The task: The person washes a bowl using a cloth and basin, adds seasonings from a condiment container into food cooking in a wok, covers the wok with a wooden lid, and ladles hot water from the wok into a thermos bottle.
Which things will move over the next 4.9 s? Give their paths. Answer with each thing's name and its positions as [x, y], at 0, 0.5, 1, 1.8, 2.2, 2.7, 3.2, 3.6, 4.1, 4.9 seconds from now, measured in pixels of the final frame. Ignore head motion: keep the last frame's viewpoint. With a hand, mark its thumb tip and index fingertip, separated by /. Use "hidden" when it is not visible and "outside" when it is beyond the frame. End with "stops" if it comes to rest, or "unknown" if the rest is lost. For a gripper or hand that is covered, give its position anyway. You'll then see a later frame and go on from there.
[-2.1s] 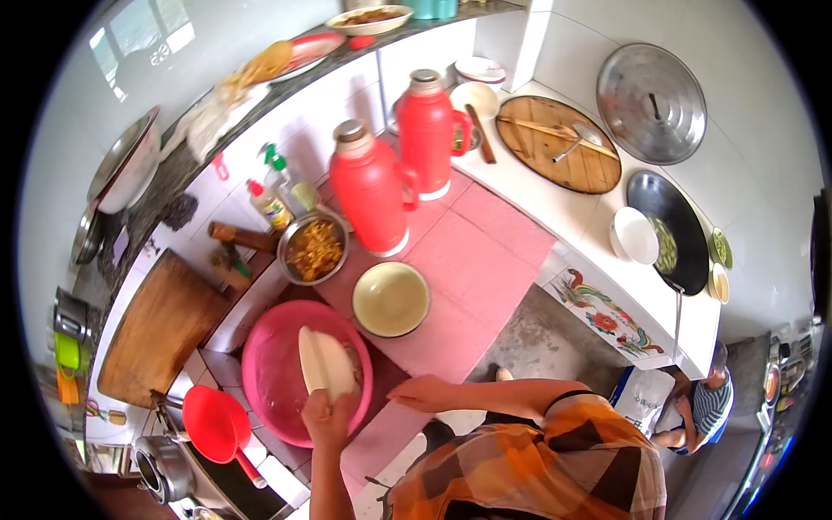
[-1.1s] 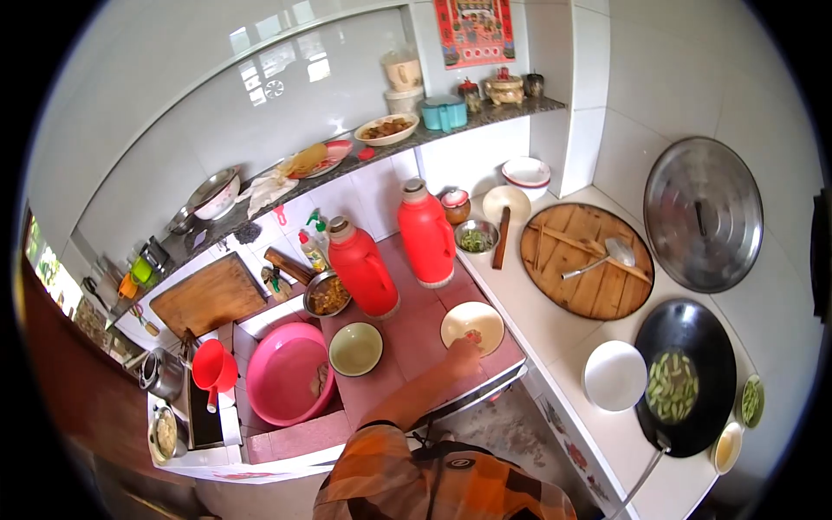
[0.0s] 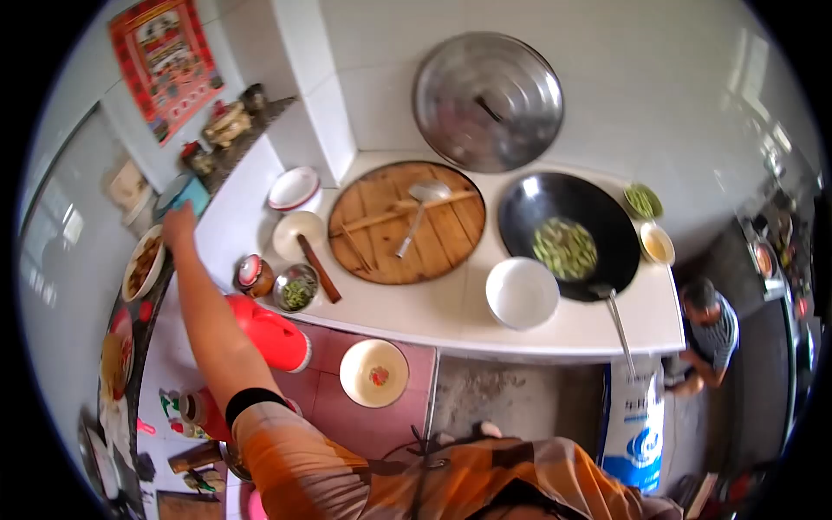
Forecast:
teal condiment container with hinged lid: [183, 196] [213, 194] [492, 272] [631, 298] [608, 303] [599, 300] [601, 303] [606, 301] [604, 294] [599, 293]
small white seasoning spoon: hidden hidden hidden hidden hidden hidden hidden [611, 284] [608, 219] [620, 244]
left hand: [189, 200]/[177, 215] [195, 207]/[195, 210] [449, 277]/[456, 276] [626, 309]/[606, 288] [613, 318]/[581, 287] [598, 311]/[569, 284] [594, 310]/[568, 290] [598, 308]/[575, 291] [597, 298]/[579, 286] [591, 293]/[575, 283]
right hand: [563, 445]/[562, 443] [557, 427]/[554, 425] [620, 337]/[624, 329] [648, 264]/[650, 255] [616, 276]/[616, 269] [603, 277]/[597, 270] [607, 281]/[605, 281] [619, 274]/[617, 280] [620, 218]/[620, 222] [634, 235]/[632, 237]

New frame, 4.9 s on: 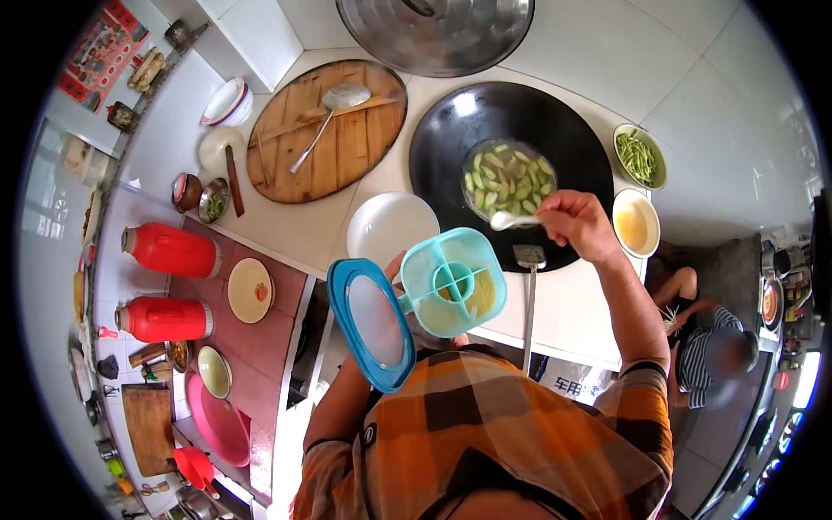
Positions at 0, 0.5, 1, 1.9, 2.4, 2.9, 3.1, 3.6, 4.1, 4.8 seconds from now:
teal condiment container with hinged lid: [451, 282] [449, 286] [455, 278] [463, 268] [452, 267] [449, 254] [448, 257] [449, 250] [449, 254] [573, 291]
small white seasoning spoon: [511, 221] [465, 271] [486, 277] [515, 262] [538, 177] [497, 254] [490, 264] [501, 252] [543, 174] hidden
left hand: [411, 287]/[419, 257] [409, 293]/[417, 261] [404, 290]/[409, 262] [414, 268]/[425, 244] [391, 256]/[408, 237] [404, 269]/[400, 234] [410, 274]/[403, 237] [409, 268]/[405, 235] [393, 254]/[405, 234] [548, 293]/[551, 295]
right hand: [544, 215]/[539, 216] [498, 259]/[498, 257] [506, 272]/[505, 274] [535, 243]/[536, 248] [559, 182]/[557, 186] [511, 251]/[509, 252] [501, 258]/[501, 261] [522, 238]/[522, 245] [558, 173]/[558, 175] [613, 302]/[608, 292]

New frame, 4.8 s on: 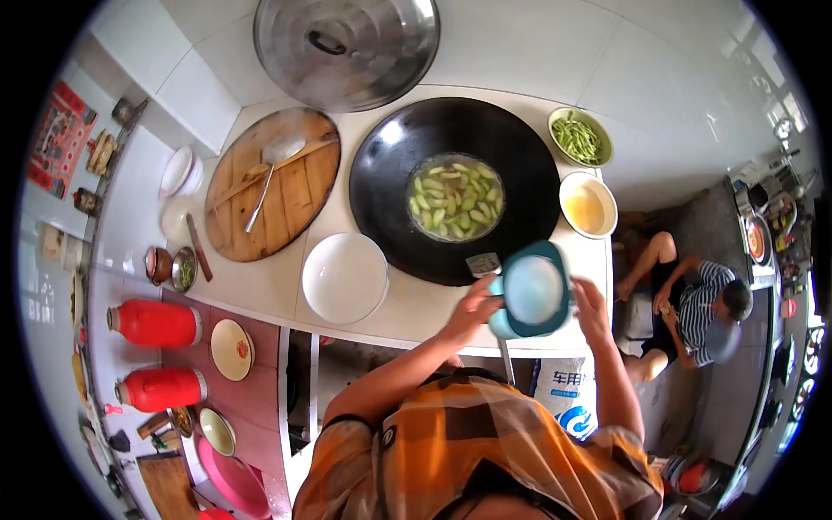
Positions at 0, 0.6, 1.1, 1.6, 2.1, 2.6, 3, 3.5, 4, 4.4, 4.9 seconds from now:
cream enamel bowl with red flower: [231, 350] [231, 350] [231, 350] [231, 350] [231, 350] [231, 350] [233, 350] [223, 363] stops
teal condiment container with hinged lid: [530, 291] [575, 296] [575, 293] [596, 272] stops
large white bowl: [345, 278] [345, 278] [349, 277] [506, 312] [535, 307] [546, 295] stops
round wooden wok lid: [272, 185] [272, 185] [272, 185] [272, 185] [272, 185] [272, 185] [272, 185] [270, 189] [262, 208] [298, 239] [372, 250]
left hand: [500, 300]/[506, 300] [492, 337]/[494, 319] [342, 317]/[337, 297] [460, 333]/[469, 313] [509, 313]/[504, 291] [288, 366]/[291, 362] [241, 370]/[248, 365] [230, 384]/[237, 384] [200, 277]/[200, 269] [268, 288]/[268, 286] [315, 360]/[315, 349]
right hand: [573, 292]/[567, 284] [612, 310]/[605, 308] [581, 307]/[597, 309] [604, 288]/[616, 289] [617, 302]/[619, 291] [411, 295]/[409, 286] [256, 237]/[251, 235] [251, 179]/[250, 176] [248, 200]/[246, 194] [286, 228]/[281, 226] [365, 236]/[359, 226]

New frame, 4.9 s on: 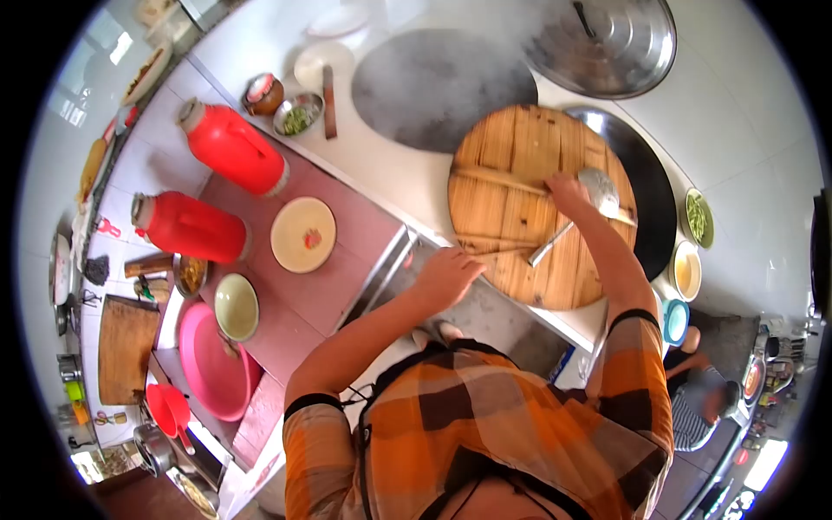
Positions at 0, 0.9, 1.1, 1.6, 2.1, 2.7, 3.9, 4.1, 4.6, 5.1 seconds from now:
round wooden wok lid: [542, 207] [528, 197] stops
red plastic water ladle: [168, 408] [168, 408] [166, 409] [162, 394] [261, 260] [466, 55] [385, 41] [329, 29] [222, 47] [202, 73]
dark thermos stopper: [187, 112] [187, 112] [187, 112] [187, 112] [187, 112] [187, 112] [201, 130] [187, 120] [231, 289] [226, 348]
left hand: [476, 280]/[486, 269] [193, 441]/[191, 439] [178, 438]/[182, 440] [190, 428]/[175, 424] [261, 373]/[255, 347] [251, 138]/[250, 144] [190, 132]/[183, 132] [170, 127]/[167, 128] [213, 297]/[219, 293] [214, 356]/[219, 351]
right hand: [552, 192]/[549, 181] [461, 246]/[455, 238] [361, 314]/[357, 311] [260, 394]/[257, 388] [262, 345]/[265, 341] [473, 83]/[478, 76] [439, 53]/[426, 56] [389, 31]/[378, 40] [249, 34]/[251, 45] [212, 61]/[218, 70]

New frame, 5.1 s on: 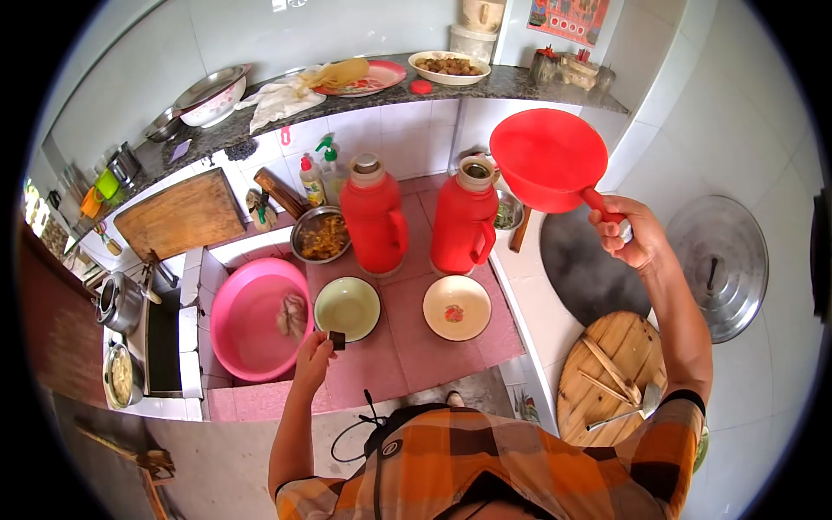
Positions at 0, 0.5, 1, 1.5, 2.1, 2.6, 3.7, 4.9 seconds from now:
red plastic water ladle: [547, 159] [546, 159] [550, 153] [556, 145] [554, 140] [550, 142] [553, 127] [552, 117]
dark thermos stopper: [335, 341] [369, 335] [407, 339] [411, 345] [416, 345] [442, 334] stops
left hand: [330, 342]/[333, 340] [361, 340]/[364, 334] [399, 346]/[401, 338] [405, 352]/[408, 344] [408, 351]/[411, 343] [435, 342]/[436, 330] stops
right hand: [608, 200]/[602, 205] [600, 199]/[591, 197] [600, 191]/[596, 193] [604, 184]/[599, 185] [602, 179]/[597, 180] [598, 183]/[594, 183] [599, 170]/[598, 174] [593, 166]/[593, 168]

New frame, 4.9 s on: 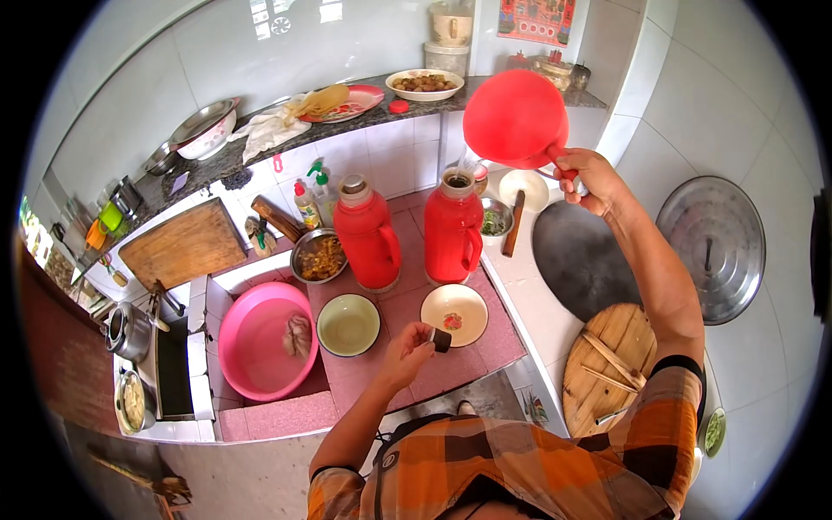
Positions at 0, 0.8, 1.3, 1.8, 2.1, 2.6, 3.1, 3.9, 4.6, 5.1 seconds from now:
red plastic water ladle: [516, 120] [512, 111] [510, 108] [505, 106] [501, 107] [495, 112] [491, 109] [538, 137] [610, 258] [605, 246]
dark thermos stopper: [441, 341] [440, 340] [437, 341] [435, 341] [434, 340] [435, 339] [438, 338] [476, 322] [529, 316] [543, 317]
left hand: [433, 346]/[433, 336] [432, 347]/[432, 336] [429, 347]/[431, 334] [428, 346]/[428, 335] [425, 345]/[427, 333] [427, 345]/[427, 333] [430, 344]/[431, 332] [469, 329]/[469, 314] [524, 319]/[526, 307] [538, 320]/[541, 309]
right hand: [561, 160]/[561, 162] [556, 157]/[556, 158] [552, 158]/[551, 157] [550, 161]/[545, 145] [545, 163]/[542, 145] [538, 171]/[539, 149] [536, 173]/[538, 147] [580, 201]/[575, 185] [610, 281]/[612, 280] [620, 271]/[618, 271]

